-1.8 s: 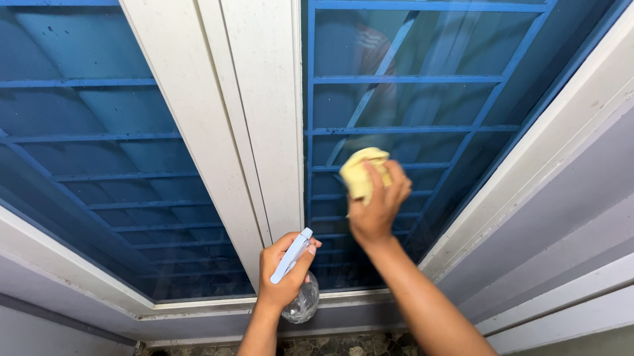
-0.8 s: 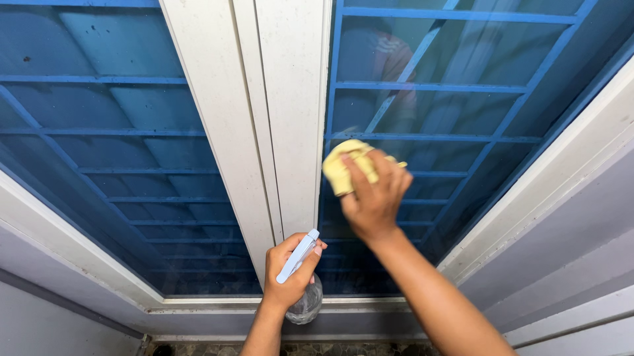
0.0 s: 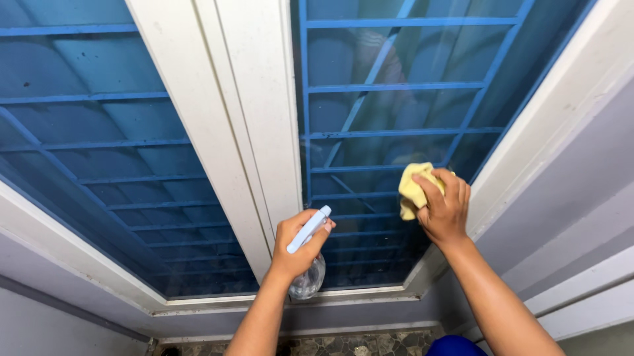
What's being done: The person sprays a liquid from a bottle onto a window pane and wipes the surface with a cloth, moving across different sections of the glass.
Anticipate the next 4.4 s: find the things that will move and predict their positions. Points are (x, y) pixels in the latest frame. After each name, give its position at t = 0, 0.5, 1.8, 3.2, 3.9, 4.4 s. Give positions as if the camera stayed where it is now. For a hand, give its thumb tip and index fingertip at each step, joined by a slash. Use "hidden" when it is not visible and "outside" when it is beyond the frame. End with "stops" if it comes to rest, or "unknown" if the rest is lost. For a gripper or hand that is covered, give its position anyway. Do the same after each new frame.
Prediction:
clear spray bottle with light blue trigger: (308, 257) (326, 254) (321, 289) (317, 302) (311, 286) (296, 284)
yellow cloth: (418, 187) (365, 184) (398, 247) (416, 245) (356, 217) (415, 190)
left hand: (329, 225)/(332, 224) (349, 220)/(352, 219) (343, 255)/(344, 252) (338, 264)/(339, 266) (331, 252)/(334, 249) (317, 248)/(318, 247)
right hand: (416, 196)/(416, 177) (367, 196)/(360, 178) (403, 234)/(415, 224) (422, 231)/(435, 223) (355, 228)/(349, 211) (403, 183)/(425, 172)

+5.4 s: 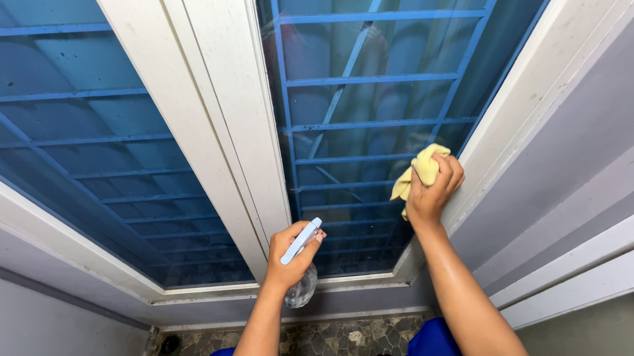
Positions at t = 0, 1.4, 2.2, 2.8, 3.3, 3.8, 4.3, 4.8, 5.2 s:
clear spray bottle with light blue trigger: (300, 268) (300, 270) (298, 268) (301, 266) (299, 267) (298, 265) (286, 267) (275, 270) (267, 271)
yellow cloth: (421, 172) (415, 159) (371, 195) (358, 172) (395, 194) (363, 157) (379, 195) (351, 151) (335, 197)
left hand: (320, 236)/(323, 234) (321, 238)/(323, 234) (320, 236)/(322, 233) (321, 233)/(323, 231) (319, 235)/(321, 232) (317, 232)/(320, 229) (306, 235)/(307, 231) (292, 236)/(294, 237) (283, 235)/(285, 232)
right hand: (412, 166)/(434, 154) (400, 157)/(423, 143) (379, 201)/(369, 187) (361, 183)/(355, 165) (394, 201)/(393, 184) (358, 165)/(361, 147) (385, 204)/(377, 186) (338, 160)/(352, 137) (340, 202)/(327, 192)

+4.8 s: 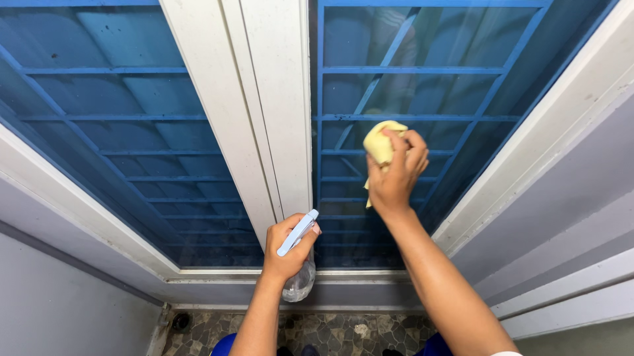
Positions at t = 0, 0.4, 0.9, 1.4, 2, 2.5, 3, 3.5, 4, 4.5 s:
clear spray bottle with light blue trigger: (297, 260) (290, 261) (283, 259) (286, 261) (298, 262) (304, 263) (317, 265) (326, 263) (336, 267) (343, 285)
yellow cloth: (382, 146) (359, 192) (379, 151) (326, 186) (399, 174) (360, 192) (446, 184) (383, 189) (449, 208) (433, 260)
left hand: (316, 228)/(318, 229) (307, 226)/(309, 223) (299, 226)/(301, 223) (303, 227)/(305, 224) (315, 229)/(317, 226) (322, 231)/(324, 226) (337, 234)/(338, 230) (348, 232)/(349, 230) (356, 238)/(357, 233) (362, 256)/(364, 251)
right hand: (367, 154)/(385, 133) (364, 198)/(353, 187) (367, 158)/(377, 136) (326, 196)/(318, 181) (385, 174)/(406, 161) (365, 202)/(354, 185) (442, 187)/(458, 169) (383, 204)/(385, 180) (445, 205)/(464, 190) (448, 244)/(452, 235)

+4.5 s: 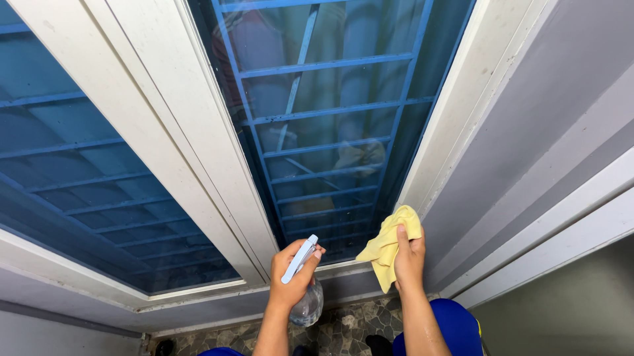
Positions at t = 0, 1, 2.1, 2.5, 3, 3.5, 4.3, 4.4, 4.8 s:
clear spray bottle with light blue trigger: (303, 285) (303, 274) (300, 270) (303, 270) (289, 270) (285, 273) (282, 274) (281, 275) (277, 278)
yellow cloth: (391, 243) (401, 207) (390, 172) (358, 195) (387, 171) (338, 201) (329, 184) (325, 197) (374, 190)
left hand: (318, 252)/(320, 248) (319, 241)/(321, 244) (316, 239)/(319, 239) (320, 238)/(322, 237) (305, 237)/(307, 236) (300, 240)/(302, 237) (296, 241)/(300, 239) (295, 241)/(298, 239) (292, 244)/(294, 242)
right hand: (402, 226)/(405, 216) (407, 193)/(424, 188) (390, 162)/(410, 155) (355, 204)/(358, 189) (382, 165)/(401, 155) (343, 209)/(333, 199) (327, 193)/(322, 178) (326, 208)/(316, 195) (374, 195)/(376, 177)

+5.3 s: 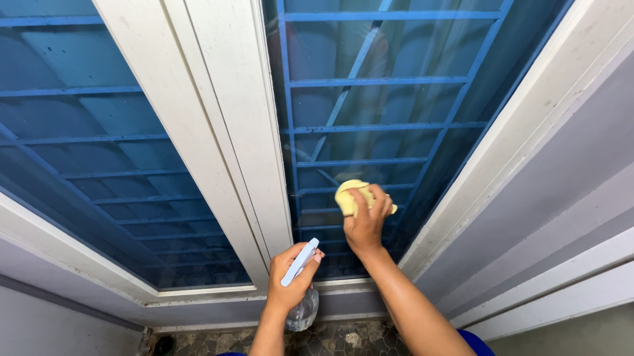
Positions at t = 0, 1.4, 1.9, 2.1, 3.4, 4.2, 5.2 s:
clear spray bottle with light blue trigger: (300, 289) (328, 327) (326, 328) (318, 325) (312, 311) (291, 293) (278, 290)
yellow cloth: (354, 197) (376, 288) (356, 298) (362, 302) (355, 280) (393, 236) (331, 210)
left hand: (318, 256)/(321, 253) (353, 300)/(355, 295) (352, 303)/(354, 298) (344, 297)/(346, 290) (333, 279)/(336, 264) (303, 256)/(306, 254) (292, 255)/(294, 252)
right hand: (351, 207)/(351, 189) (397, 266)/(389, 254) (366, 288)/(363, 292) (375, 283)/(373, 292) (358, 280)/(364, 261) (398, 235)/(415, 221) (332, 224)/(315, 218)

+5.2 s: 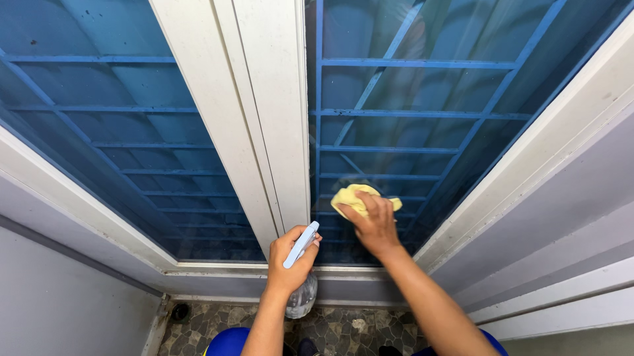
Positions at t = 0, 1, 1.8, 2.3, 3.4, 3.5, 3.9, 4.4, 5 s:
yellow cloth: (357, 200) (371, 203) (366, 207) (390, 153) (343, 161) (334, 179) (361, 196) (331, 160) (353, 205)
left hand: (316, 241)/(318, 238) (317, 243)/(320, 238) (316, 243)/(319, 238) (312, 240)/(315, 239) (302, 241)/(302, 231) (303, 243)/(304, 233) (305, 248)/(304, 233) (306, 245)/(302, 231) (309, 253)/(308, 235)
right hand: (356, 214)/(340, 207) (372, 213)/(355, 209) (365, 218)/(352, 209) (381, 172)/(384, 149) (339, 176)/(329, 157) (337, 195)/(322, 178) (368, 209)/(353, 193) (325, 179)/(318, 156) (361, 215)/(343, 206)

